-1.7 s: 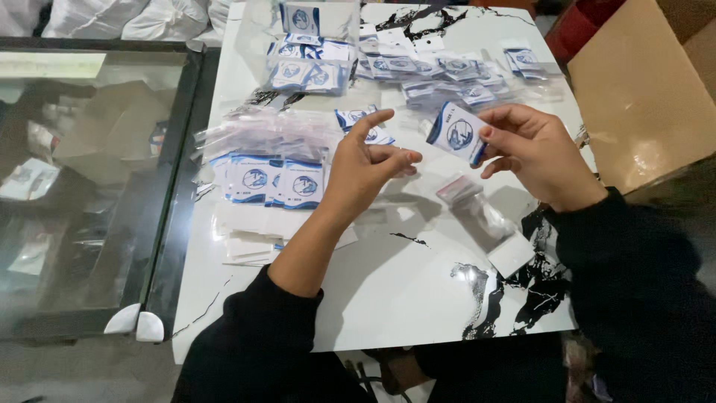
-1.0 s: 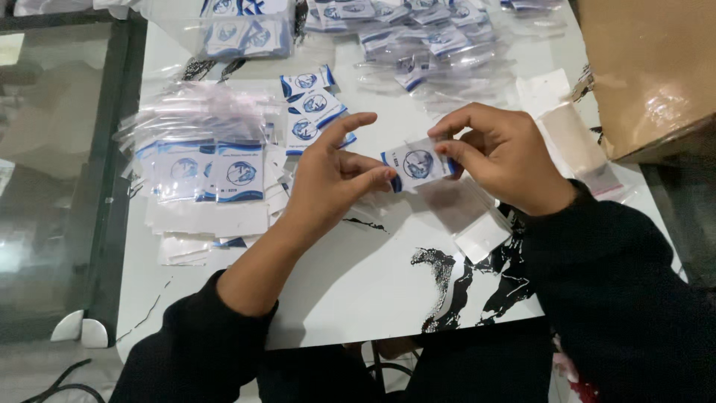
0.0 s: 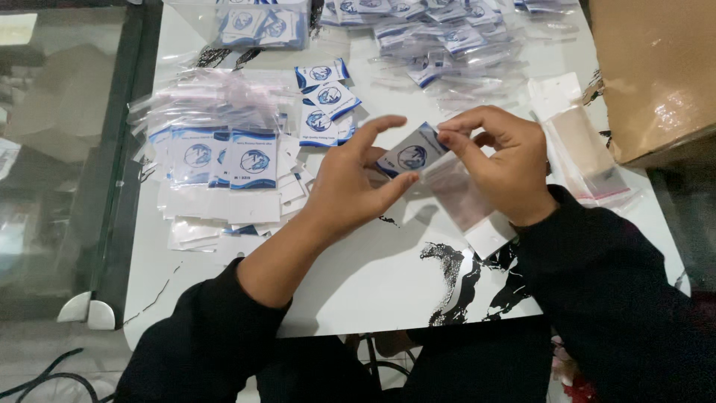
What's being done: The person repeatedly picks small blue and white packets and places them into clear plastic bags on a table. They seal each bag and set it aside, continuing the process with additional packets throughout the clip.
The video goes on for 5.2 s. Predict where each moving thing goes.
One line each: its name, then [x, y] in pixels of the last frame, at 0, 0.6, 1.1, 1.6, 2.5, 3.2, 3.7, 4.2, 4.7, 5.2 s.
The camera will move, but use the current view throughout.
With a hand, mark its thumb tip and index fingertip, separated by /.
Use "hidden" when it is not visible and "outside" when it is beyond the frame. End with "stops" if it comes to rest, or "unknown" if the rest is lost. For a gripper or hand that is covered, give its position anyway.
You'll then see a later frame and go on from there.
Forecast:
blue and white logo card: [412, 156] [407, 152] [412, 152] [402, 155] [409, 156] [404, 145] [401, 142] [410, 143] [393, 145] [439, 50]
clear plastic bag with white header: [394, 168] [398, 157] [403, 156] [399, 157] [406, 159] [402, 146] [401, 142] [409, 143] [393, 145] [435, 48]
left hand: [415, 175]/[404, 123] [396, 162]/[398, 147] [398, 160]/[399, 148] [399, 159]/[399, 145] [407, 164]/[401, 140] [394, 155]/[388, 137] [396, 156]/[391, 138] [409, 162]/[396, 143] [404, 158]/[397, 143] outside
right hand: [439, 133]/[444, 127] [444, 142]/[450, 140] [453, 133]/[459, 130] [447, 133]/[453, 133] [467, 118]/[472, 117] [466, 114]/[472, 110] [469, 115]/[470, 112] [476, 112]/[473, 114] [451, 129]/[454, 118] [536, 63]/[557, 51]

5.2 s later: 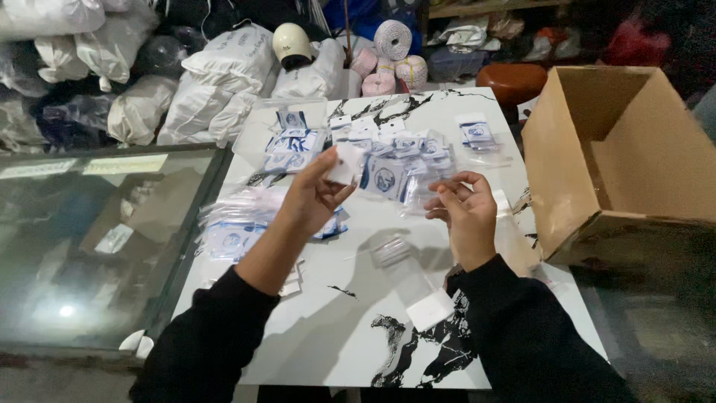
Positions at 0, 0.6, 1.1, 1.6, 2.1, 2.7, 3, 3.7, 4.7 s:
blue and white logo card: [385, 179] [348, 102] [352, 147] [346, 146] stops
clear plastic bag with white header: [383, 178] [346, 98] [352, 147] [346, 146] stops
stack of empty clear plastic bags: [411, 283] [411, 283] [411, 283] [415, 273] [420, 270] [404, 266] [395, 268] [392, 267] [392, 281]
left hand: [335, 155]/[341, 149] [360, 116]/[334, 104] [349, 158]/[343, 142] [368, 257]/[370, 247] [361, 249]/[363, 229] [379, 252]/[376, 235] [375, 249]/[365, 220] [375, 243]/[377, 237] [374, 248]/[377, 246]
right hand: [442, 188]/[457, 181] [440, 194]/[446, 188] [407, 255]/[408, 232] [415, 253]/[419, 245] [423, 241]/[416, 233] [408, 243]/[405, 235] [409, 250]/[404, 242] [394, 242]/[400, 240] [394, 247]/[396, 240]

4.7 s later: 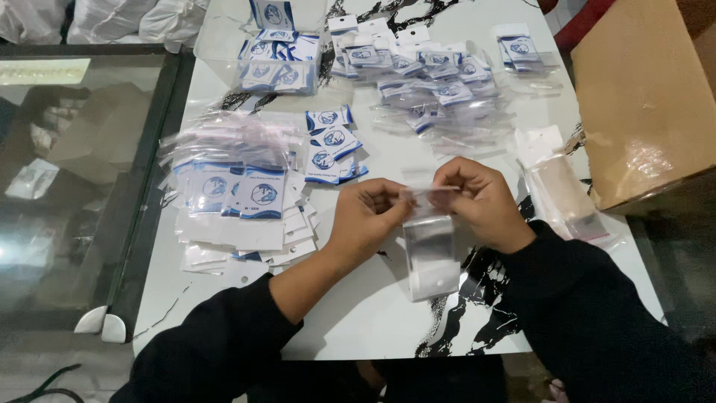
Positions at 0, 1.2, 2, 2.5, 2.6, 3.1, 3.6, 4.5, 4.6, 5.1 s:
stack of empty clear plastic bags: [430, 237] [427, 241] [420, 239] [425, 238] [428, 238] [423, 239] [416, 234] [415, 230] stops
left hand: [412, 199]/[416, 195] [423, 199]/[419, 200] [415, 194]/[415, 189] [416, 197]/[413, 191] [420, 198]/[417, 191] [419, 199]/[418, 184] [414, 198]/[386, 183] [419, 190]/[421, 193] [419, 193]/[420, 192] [418, 200]/[414, 195]

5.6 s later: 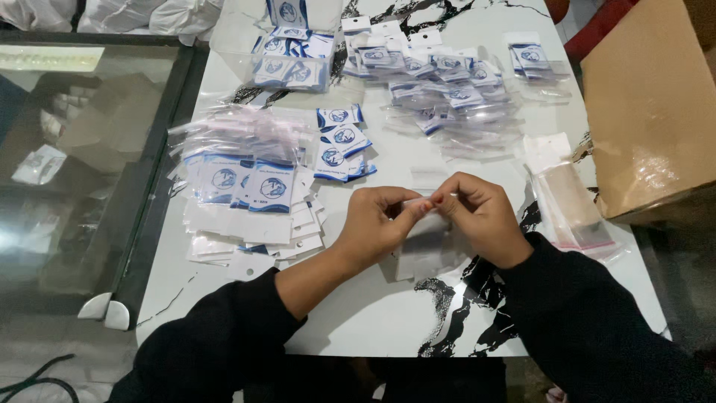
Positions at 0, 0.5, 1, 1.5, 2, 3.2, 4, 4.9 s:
stack of empty clear plastic bags: [427, 237] [449, 252] [441, 240] [439, 224] [439, 218] [446, 215] [457, 226] [457, 231]
left hand: [428, 202]/[428, 204] [437, 214]/[426, 239] [441, 222]/[432, 181] [411, 175]/[414, 175] [403, 167]/[407, 170] [384, 160]/[381, 144] [421, 228]/[429, 178] [423, 213]/[433, 185]
right hand: [431, 193]/[431, 203] [454, 191]/[457, 207] [444, 183]/[450, 208] [422, 208]/[418, 201] [428, 221]/[420, 189] [457, 230]/[439, 194] [461, 253]/[447, 213] [449, 212]/[447, 214]

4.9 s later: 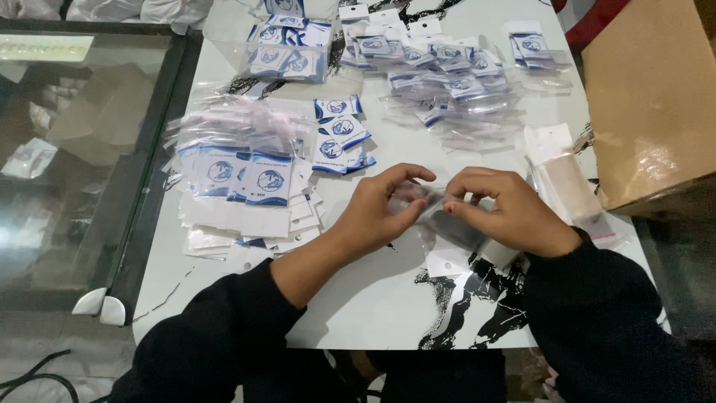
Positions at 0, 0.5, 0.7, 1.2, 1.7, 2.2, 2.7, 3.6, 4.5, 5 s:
stack of empty clear plastic bags: [456, 224] [452, 220] [453, 220] [449, 224] [449, 219] [472, 242] stops
clear plastic bag with white header: hidden hidden hidden hidden hidden [428, 209] [417, 212] [403, 227] [383, 227] [380, 234]
blue and white logo card: [337, 106] [337, 106] [337, 106] [337, 106] [337, 106] [337, 106] [337, 106] [337, 106] [440, 77] [473, 113]
left hand: [423, 206]/[432, 178] [426, 208]/[425, 163] [438, 222]/[429, 163] [430, 209]/[424, 158] [432, 206]/[429, 156] [415, 204]/[423, 170] [427, 211]/[426, 204] [419, 192]/[439, 188] [406, 169]/[412, 163] [410, 183]/[412, 181]
right hand: [448, 205]/[447, 207] [448, 203]/[447, 206] [449, 202]/[450, 206] [445, 206]/[444, 214] [448, 200]/[448, 207] [453, 218]/[454, 205] [496, 188]/[480, 183] [391, 100]/[377, 82] [467, 92]/[474, 96] [500, 126]/[496, 133]

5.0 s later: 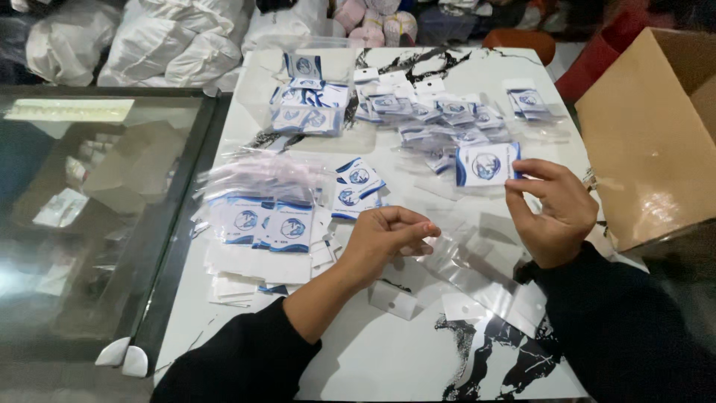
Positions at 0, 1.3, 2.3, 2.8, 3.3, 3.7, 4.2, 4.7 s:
clear plastic bag with white header: [403, 278] [409, 286] [410, 278] [414, 279] [417, 281] [421, 281] [397, 152] [391, 106]
blue and white logo card: [487, 166] [461, 230] [429, 249] [427, 259] [421, 270] [427, 271] [406, 157] [393, 106]
left hand: [431, 228]/[431, 227] [447, 243]/[442, 256] [440, 242]/[434, 238] [440, 244]/[434, 238] [439, 260]/[438, 242] [451, 257]/[453, 244] [416, 176]/[398, 155] [385, 118]/[376, 101]
right hand: [511, 176]/[509, 183] [499, 217]/[511, 198] [457, 225]/[457, 222] [461, 223]/[457, 221] [475, 221]/[466, 224] [489, 214]/[483, 224] [510, 207]/[515, 196] [478, 206]/[482, 198]

